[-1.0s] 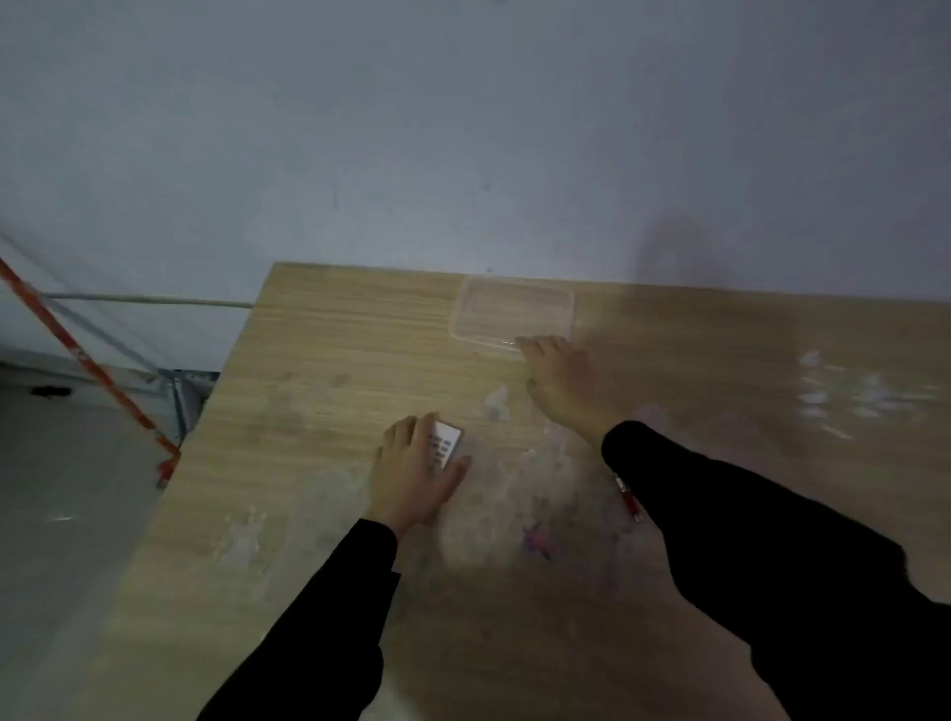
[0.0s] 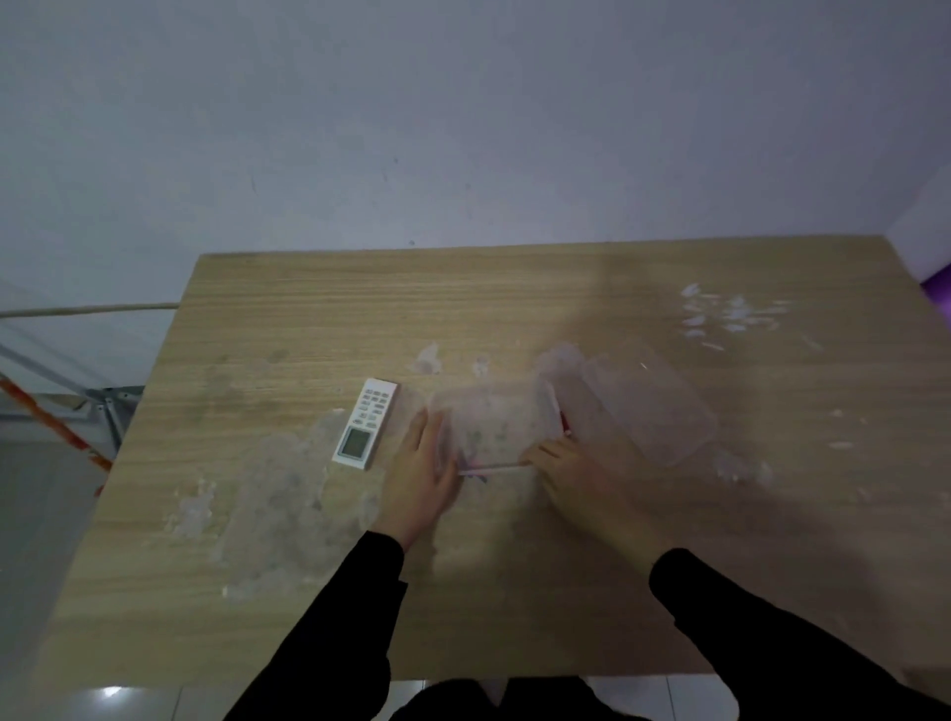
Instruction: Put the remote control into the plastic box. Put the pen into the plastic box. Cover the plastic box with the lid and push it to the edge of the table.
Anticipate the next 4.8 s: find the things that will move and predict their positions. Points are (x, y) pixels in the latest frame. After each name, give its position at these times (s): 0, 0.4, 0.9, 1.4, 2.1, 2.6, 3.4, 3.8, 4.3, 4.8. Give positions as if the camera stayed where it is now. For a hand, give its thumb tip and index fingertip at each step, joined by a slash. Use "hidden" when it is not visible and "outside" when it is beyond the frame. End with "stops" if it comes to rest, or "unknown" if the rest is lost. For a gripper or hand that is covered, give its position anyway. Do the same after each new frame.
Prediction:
white remote control: (366, 422) (367, 424) (487, 432) (489, 451) (496, 460) stops
red pen: (563, 418) (563, 418) (563, 418) (563, 418) (515, 382) (496, 419) stops
clear plastic lid: (651, 404) (651, 404) (651, 404) (651, 404) (651, 404) (651, 404) (636, 404) (511, 384) (491, 427) (492, 434)
left hand: (460, 451)/(443, 406) (388, 442)/(350, 418) (477, 453)/(480, 417) (494, 467)/(484, 427) (510, 413)/(500, 372) (463, 424)/(469, 412) (482, 401)/(488, 370) (468, 387)/(475, 399) (431, 438)/(424, 441) (431, 450)/(424, 445)
right hand: (545, 472)/(525, 464) (544, 484)/(531, 472) (551, 481)/(531, 470) (586, 431)/(580, 425) (522, 384)/(512, 377) (511, 408)/(503, 408) (617, 391)/(612, 378) (535, 363)/(535, 336) (548, 398)/(545, 382) (553, 391)/(543, 398)

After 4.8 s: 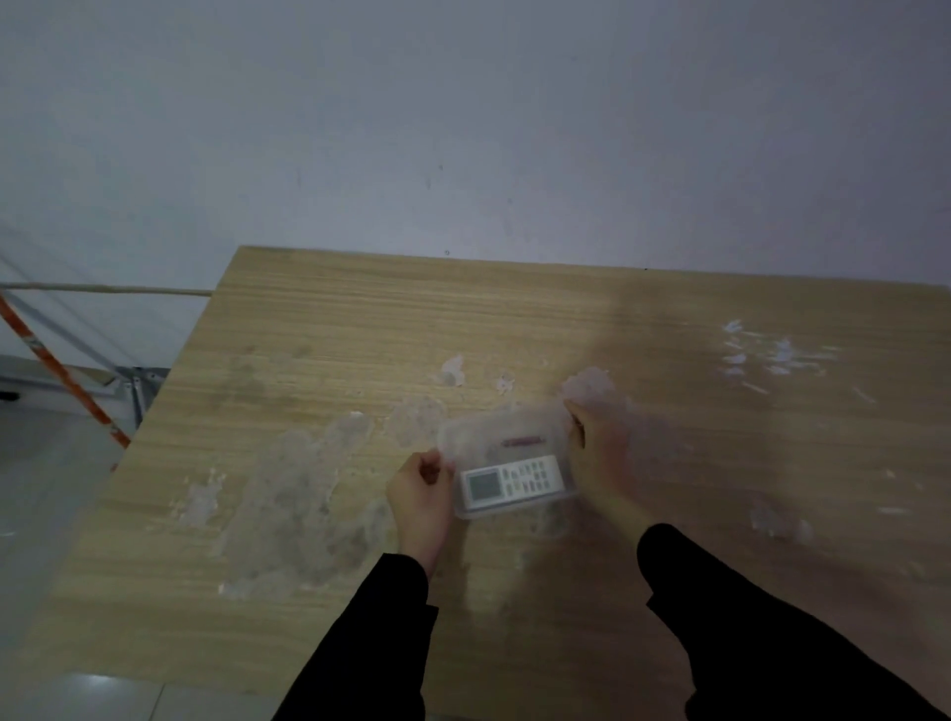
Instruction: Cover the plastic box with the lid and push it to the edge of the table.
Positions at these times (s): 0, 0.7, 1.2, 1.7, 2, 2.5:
clear plastic box: (508, 465) (508, 465) (508, 465) (488, 448) (392, 382) (284, 273)
white remote control: (511, 482) (511, 482) (511, 482) (486, 470) (383, 399) (272, 284)
red pen: (514, 443) (514, 443) (514, 443) (492, 445) (397, 384) (293, 273)
clear plastic lid: (508, 453) (503, 453) (511, 453) (487, 443) (388, 375) (275, 264)
left hand: (446, 464)/(439, 458) (502, 458)/(463, 408) (506, 463)/(474, 411) (483, 504)/(477, 485) (374, 432)/(367, 416) (264, 311)/(259, 291)
right hand: (579, 416)/(568, 422) (519, 453)/(541, 406) (520, 459)/(540, 401) (529, 502)/(519, 481) (442, 444)/(420, 409) (308, 318)/(306, 287)

